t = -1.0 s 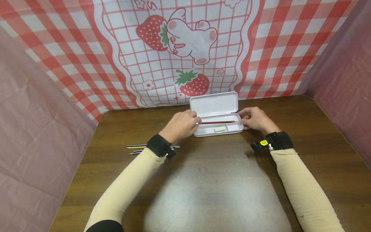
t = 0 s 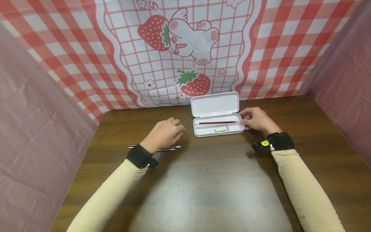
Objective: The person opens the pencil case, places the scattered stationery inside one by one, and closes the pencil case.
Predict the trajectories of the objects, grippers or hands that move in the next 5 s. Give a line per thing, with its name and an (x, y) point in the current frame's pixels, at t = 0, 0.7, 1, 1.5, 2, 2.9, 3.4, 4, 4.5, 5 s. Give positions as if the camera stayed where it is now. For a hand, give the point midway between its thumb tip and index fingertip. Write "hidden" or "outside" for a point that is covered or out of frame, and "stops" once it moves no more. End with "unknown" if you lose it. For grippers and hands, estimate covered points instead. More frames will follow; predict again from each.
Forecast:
black pencil with white eraser tip: (144, 145) (144, 145) (144, 145) (144, 145) (144, 145) (151, 145) (150, 145) (151, 143) (150, 140) (147, 130)
left hand: (186, 132) (175, 136) (168, 139) (156, 140) (152, 141) (148, 143) (148, 144) (147, 143) (146, 140) (143, 131)

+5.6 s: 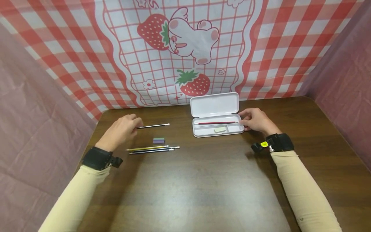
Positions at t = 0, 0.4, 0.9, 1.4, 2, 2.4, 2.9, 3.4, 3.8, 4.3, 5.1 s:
black pencil with white eraser tip: (147, 127) (146, 125) (150, 127) (157, 127) (168, 124) (176, 122) (185, 120) (194, 120) (202, 119) (209, 119) (215, 118)
left hand: (142, 128) (141, 128) (147, 130) (154, 128) (165, 125) (174, 123) (181, 120) (190, 120) (198, 119) (205, 118) (212, 117)

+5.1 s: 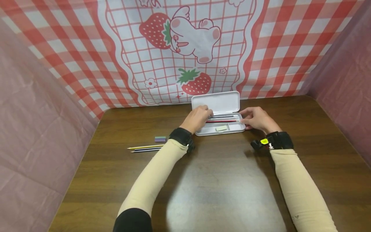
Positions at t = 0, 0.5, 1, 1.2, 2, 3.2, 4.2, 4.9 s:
left hand: (213, 116) (214, 119) (213, 120) (214, 119) (213, 112) (205, 125) (186, 130) (166, 133)

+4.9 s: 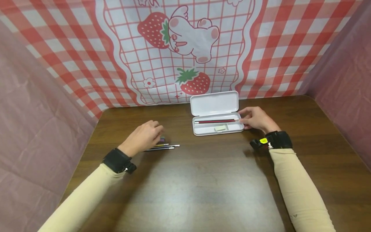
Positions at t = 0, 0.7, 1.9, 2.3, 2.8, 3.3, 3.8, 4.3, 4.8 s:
yellow pencil: (154, 146) (154, 146) (148, 144) (148, 144) (148, 144) (148, 140) (146, 133) (147, 127) (154, 126)
left hand: (165, 133) (150, 137) (150, 145) (149, 144) (149, 144) (150, 140) (147, 134) (147, 128) (153, 126)

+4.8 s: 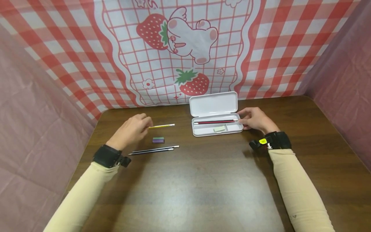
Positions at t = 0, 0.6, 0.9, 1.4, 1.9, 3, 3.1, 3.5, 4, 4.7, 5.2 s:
yellow pencil: (152, 127) (162, 126) (167, 124) (177, 121) (188, 120) (208, 117) (209, 116) (213, 116) (213, 120) (215, 123) (216, 123)
left hand: (153, 127) (163, 125) (169, 124) (178, 120) (189, 118) (207, 116) (208, 115) (212, 116) (214, 120) (216, 122) (216, 123)

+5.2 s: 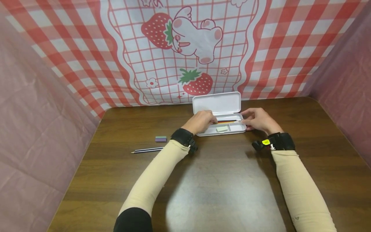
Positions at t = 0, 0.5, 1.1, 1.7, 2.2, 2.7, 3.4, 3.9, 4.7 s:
left hand: (219, 123) (219, 121) (221, 115) (217, 119) (212, 123) (205, 127) (196, 131) (189, 132) (170, 133)

